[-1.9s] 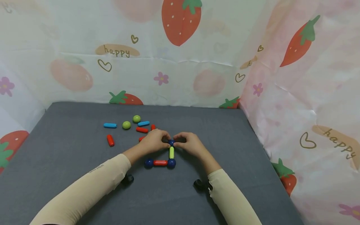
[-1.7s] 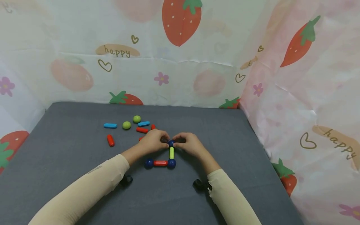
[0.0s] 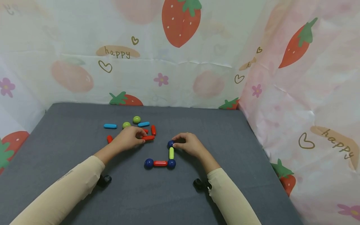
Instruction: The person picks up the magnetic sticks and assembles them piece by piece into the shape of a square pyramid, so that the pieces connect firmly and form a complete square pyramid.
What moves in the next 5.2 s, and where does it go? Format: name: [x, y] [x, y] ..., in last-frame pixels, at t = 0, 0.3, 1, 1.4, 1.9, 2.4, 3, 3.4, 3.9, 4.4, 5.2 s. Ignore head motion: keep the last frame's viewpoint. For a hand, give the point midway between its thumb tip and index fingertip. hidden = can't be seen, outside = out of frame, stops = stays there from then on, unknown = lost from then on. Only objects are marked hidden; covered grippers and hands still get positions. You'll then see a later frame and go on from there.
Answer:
red magnetic stick: [148, 138] [155, 139] [162, 144] stops
green magnetic ball: [127, 126] [127, 126] [127, 126] [127, 126] [127, 126] [127, 126] [127, 126] [127, 125] [127, 125] [127, 126] [134, 130]
left hand: [146, 137] [153, 138] [159, 142] [158, 143] [155, 141] [144, 134] [131, 122] [130, 123] [130, 124] [130, 124] [137, 129]

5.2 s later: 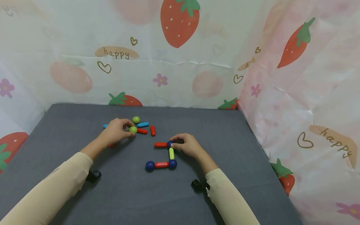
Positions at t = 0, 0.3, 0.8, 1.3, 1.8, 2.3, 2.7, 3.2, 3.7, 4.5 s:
green magnetic ball: [133, 130] [138, 133] [146, 141] [151, 145] stops
left hand: [136, 129] [141, 133] [148, 140] [152, 144] [152, 144] [148, 140] [135, 138] [118, 137] [116, 140] [120, 141]

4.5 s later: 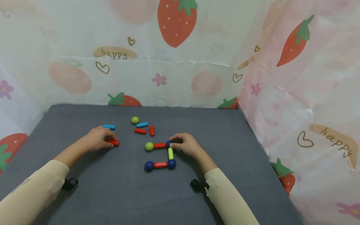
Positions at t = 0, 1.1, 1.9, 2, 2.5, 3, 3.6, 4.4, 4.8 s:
red magnetic stick: [113, 143] [134, 146] [146, 153] [146, 154] [148, 156] stops
left hand: [119, 142] [137, 143] [147, 150] [147, 151] [149, 153] [151, 154] [150, 153] [147, 149] [141, 140]

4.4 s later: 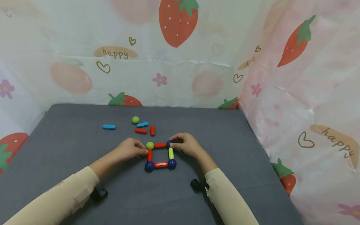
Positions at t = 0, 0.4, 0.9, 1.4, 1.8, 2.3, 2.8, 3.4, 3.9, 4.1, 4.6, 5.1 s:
red magnetic stick: [141, 131] [141, 131] [141, 131] [142, 131] [141, 132] [141, 132] [140, 129] [139, 129] [146, 140] [148, 147] [150, 158] [151, 159]
left hand: [148, 149] [142, 139] [144, 132] [145, 130] [145, 131] [145, 132] [143, 130] [142, 130] [147, 140] [149, 146] [151, 157] [152, 157]

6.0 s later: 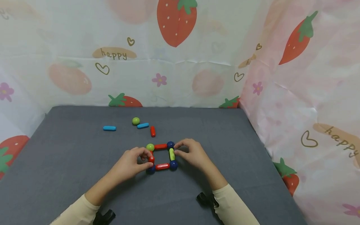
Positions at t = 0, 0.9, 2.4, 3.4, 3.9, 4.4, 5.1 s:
magnetic frame of blue balls and sticks: [172, 155] [172, 154] [170, 149] [164, 143] stops
red magnetic stick: [161, 147] [161, 147] [157, 146] [153, 151] stops
green magnetic ball: [150, 148] [150, 148] [148, 150] [152, 161] stops
red magnetic stick: hidden hidden [151, 159] [162, 162] stops
red magnetic stick: [151, 161] [151, 161] [157, 162] [173, 157] stops
left hand: [153, 158] [152, 159] [150, 147] [152, 158] [152, 158] [151, 157] [152, 131]
right hand: [173, 148] [171, 161] [173, 153] [171, 140] stops

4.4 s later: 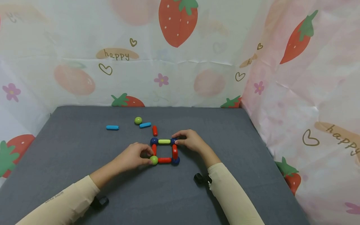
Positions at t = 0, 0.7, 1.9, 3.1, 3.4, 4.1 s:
red magnetic stick: [155, 131] [155, 131] [156, 131] [153, 135] [154, 144] [154, 153]
left hand: [153, 155] [153, 130] [157, 131] [154, 135] [155, 144] [155, 152]

